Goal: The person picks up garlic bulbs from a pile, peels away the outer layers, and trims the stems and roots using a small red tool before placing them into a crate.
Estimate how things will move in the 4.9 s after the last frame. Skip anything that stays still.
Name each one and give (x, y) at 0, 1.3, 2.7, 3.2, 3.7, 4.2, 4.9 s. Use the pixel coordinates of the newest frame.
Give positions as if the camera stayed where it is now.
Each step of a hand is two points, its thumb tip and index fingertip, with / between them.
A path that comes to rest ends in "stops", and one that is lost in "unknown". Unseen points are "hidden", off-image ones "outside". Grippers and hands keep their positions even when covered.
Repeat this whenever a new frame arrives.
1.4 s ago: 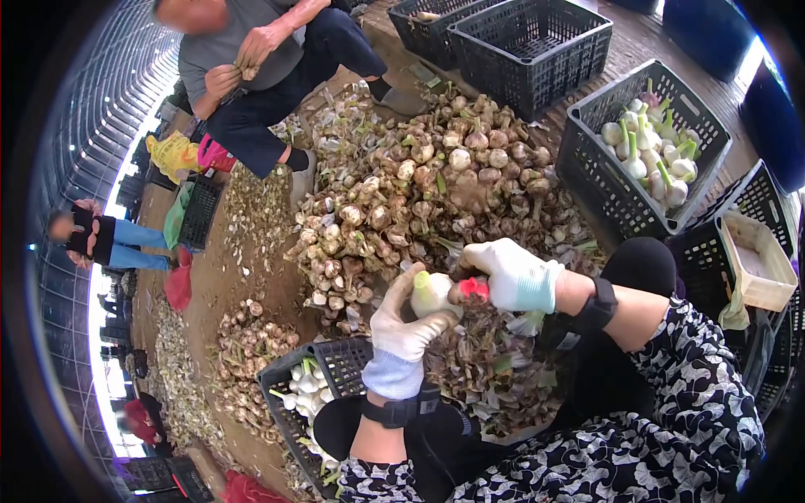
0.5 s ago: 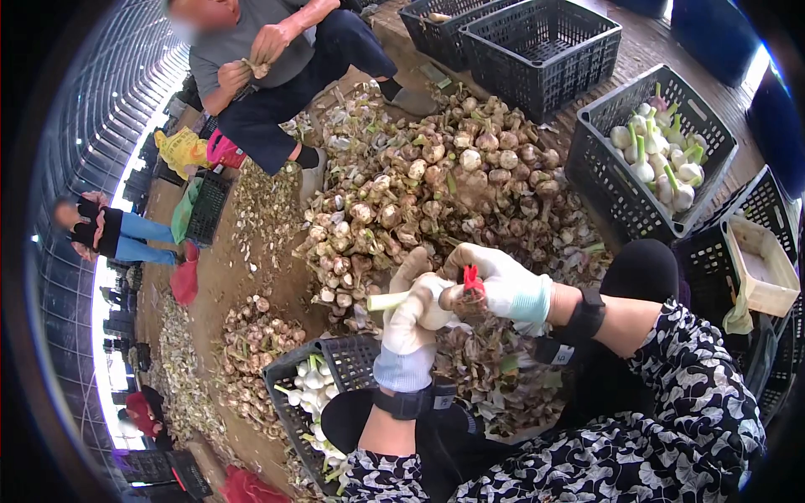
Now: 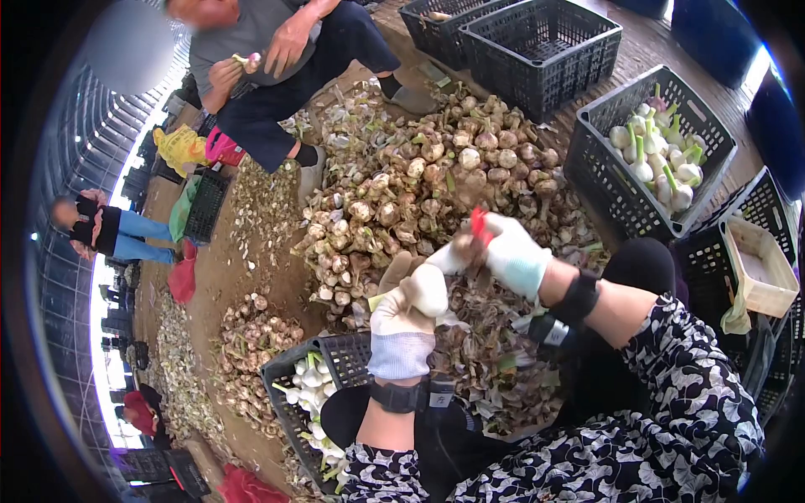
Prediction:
small red cutting tool: (479, 228) (514, 183) (510, 227) (487, 243) (473, 238) (486, 254) (495, 294)
large garlic bulb with green stem: hidden hidden (420, 280) (432, 278) (419, 282) (425, 280) (439, 290)
left hand: (405, 283)/(404, 258) (360, 299)/(355, 289) (411, 287)/(407, 255) (455, 295)/(411, 247) (417, 290)/(398, 256) (430, 282)/(420, 255) (464, 315)/(428, 254)
right hand: (459, 249)/(459, 253) (499, 212)/(495, 209) (467, 276)/(460, 261) (447, 247)/(447, 252) (450, 289)/(438, 270) (461, 265)/(458, 252) (500, 267)/(487, 259)

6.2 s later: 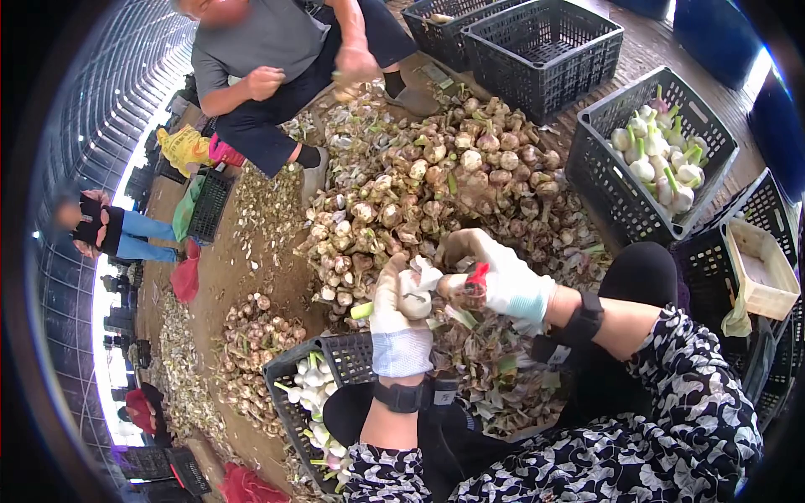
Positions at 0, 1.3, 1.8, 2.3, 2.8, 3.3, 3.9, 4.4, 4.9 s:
small red cutting tool: (477, 279) (479, 312) (496, 215) (434, 346) (497, 400) (470, 312) (428, 355) (478, 266) (476, 253)
large garlic bulb with green stem: (414, 294) (474, 272) hidden hidden hidden hidden hidden hidden hidden
small garlic bulb with green stem: hidden hidden hidden (406, 267) (406, 267) (407, 290) (409, 320) (423, 307) (432, 276)
left hand: (387, 275)/(404, 258) (426, 304)/(423, 281) (348, 296)/(347, 283) (346, 303)/(345, 287) (343, 312)/(340, 299) (331, 318)/(330, 303) (390, 320)/(385, 304) (407, 305)/(421, 282) (449, 289)/(417, 257)
right hand: (443, 299)/(448, 267) (486, 275)/(481, 233) (498, 228)/(492, 230) (447, 335)/(433, 304) (505, 391)/(489, 376) (485, 301)/(482, 290) (431, 330)/(375, 282) (449, 284)/(439, 287) (441, 252)/(444, 261)

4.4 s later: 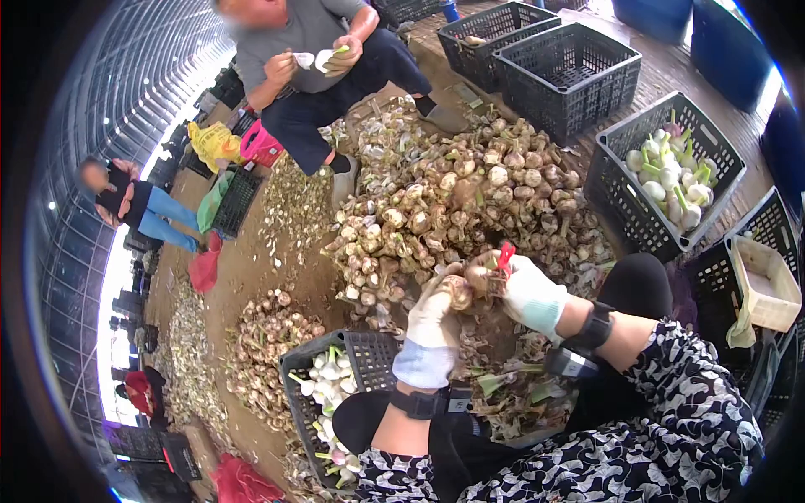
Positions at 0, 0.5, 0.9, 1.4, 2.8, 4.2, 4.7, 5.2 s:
small red cutting tool: (506, 258) (504, 248) (488, 250) (485, 273) (520, 256) (494, 280) (500, 270) (497, 281)
small garlic bulb with green stem: (455, 292) (465, 266) (451, 274) (450, 275) (468, 289) (463, 281) (467, 276) (456, 283)
left hand: (442, 289)/(454, 271) (478, 280)/(452, 248) (455, 278)/(442, 255) (451, 275)/(441, 259) (481, 300)/(463, 270) (476, 292)/(457, 266) (465, 289)/(460, 261) (458, 289)/(449, 260)
right hand: (480, 272)/(470, 276) (475, 244)/(476, 255) (469, 263)/(469, 264) (470, 268)/(471, 261) (483, 274)/(486, 269) (480, 277)/(485, 264) (478, 268)/(479, 257) (478, 269)/(483, 268)

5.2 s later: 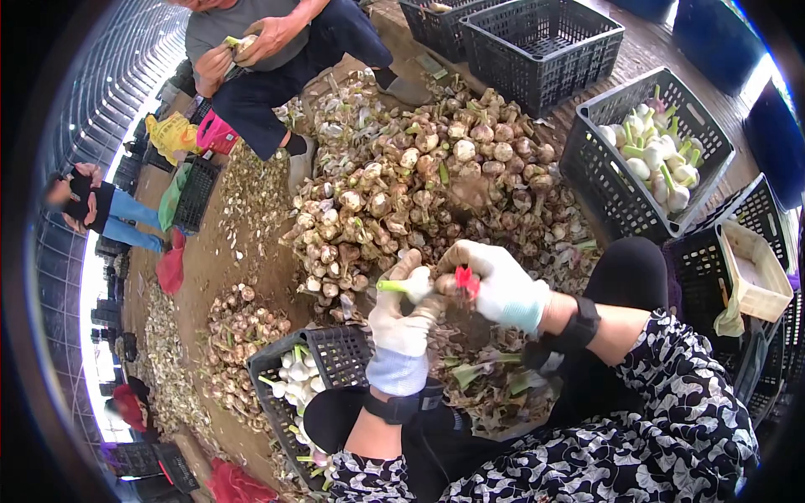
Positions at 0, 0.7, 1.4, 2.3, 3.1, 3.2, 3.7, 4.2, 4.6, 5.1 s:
small red cutting tool: (467, 282) (487, 253) (465, 287) (454, 279) (421, 328) (413, 357) (402, 326) (434, 221) (449, 252) (454, 250)
small garlic bulb with green stem: (418, 285) (424, 289) (430, 287) (395, 316) (371, 327) (374, 331) (365, 337) (258, 367) hidden hidden
left hand: (420, 292)/(409, 257) (445, 302)/(417, 265) (451, 299)/(422, 266) (398, 312)/(383, 293) (366, 313)/(359, 308) (353, 315)/(364, 306) (382, 332)/(352, 322) (254, 355)/(244, 342) (290, 332)/(263, 321) (354, 309)/(340, 292)
right hand: (443, 269)/(449, 266) (446, 273)/(455, 274) (448, 285)/(456, 270) (416, 290)/(419, 281) (379, 331)/(377, 310) (371, 346)/(365, 321) (364, 323)/(357, 306) (438, 229)/(438, 225) (454, 252)/(458, 242) (456, 252)/(460, 246)

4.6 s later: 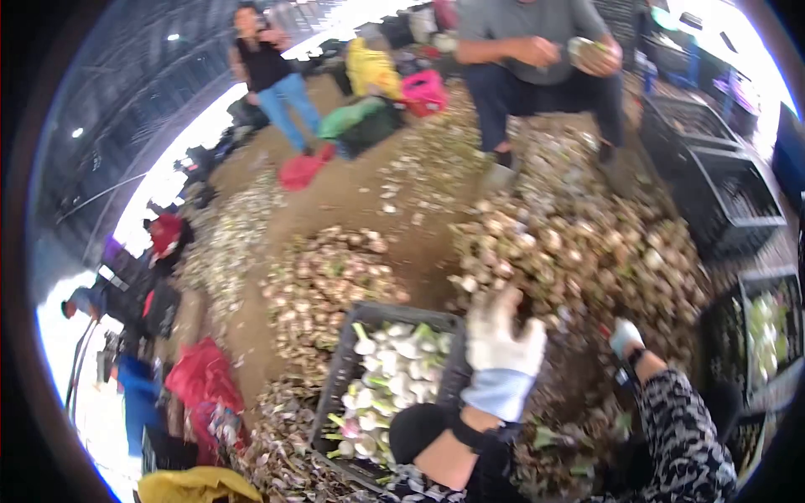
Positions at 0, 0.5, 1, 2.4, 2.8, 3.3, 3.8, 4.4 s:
small red cutting tool: (605, 332) (602, 333) (670, 395) (664, 333) (662, 336) (685, 324) (647, 354) (671, 330)
garlic bulb with short stem: hidden hidden (646, 376) (633, 340) (629, 331) (640, 339) (612, 339) (626, 347)
left hand: (529, 320)/(512, 295) (580, 334)/(568, 313) (624, 355)/(639, 356) (631, 354)/(631, 320) (617, 318)/(626, 311) (635, 333)/(635, 314) (616, 352)/(618, 309) (631, 362)/(626, 319)
right hand: (610, 334)/(615, 328) (603, 335)/(607, 333) (662, 384)/(670, 358) (654, 332)/(644, 323) (645, 338)/(642, 326) (674, 342)/(652, 335) (653, 348)/(645, 334) (651, 331)/(641, 335)

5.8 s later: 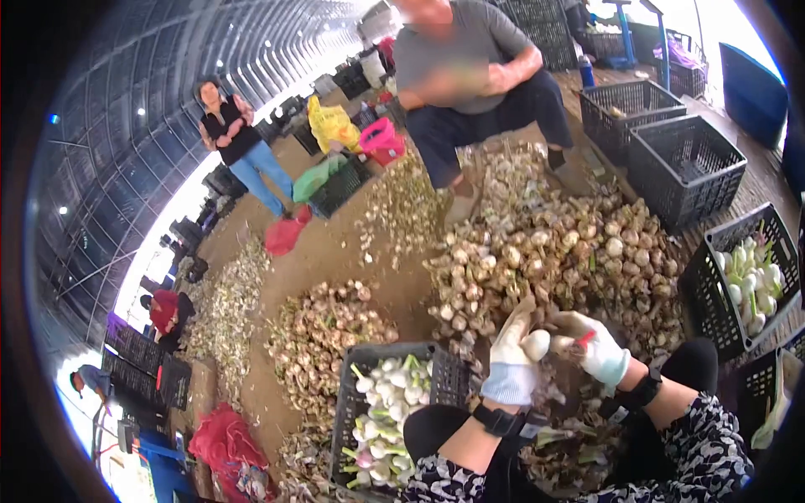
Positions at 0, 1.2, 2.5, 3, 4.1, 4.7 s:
small red cutting tool: (584, 341) (522, 331) (618, 302) (606, 316) (613, 288) (616, 310)
left hand: (520, 321)/(525, 303) (556, 349)/(541, 331) (563, 322)/(569, 310) (586, 330)/(565, 303) (585, 333)/(568, 304) (556, 305)/(571, 297)
right hand: (556, 343)/(555, 324) (528, 331)/(529, 315) (597, 305)/(590, 286) (584, 307)/(583, 301) (599, 310)/(588, 302) (598, 316)/(593, 296)

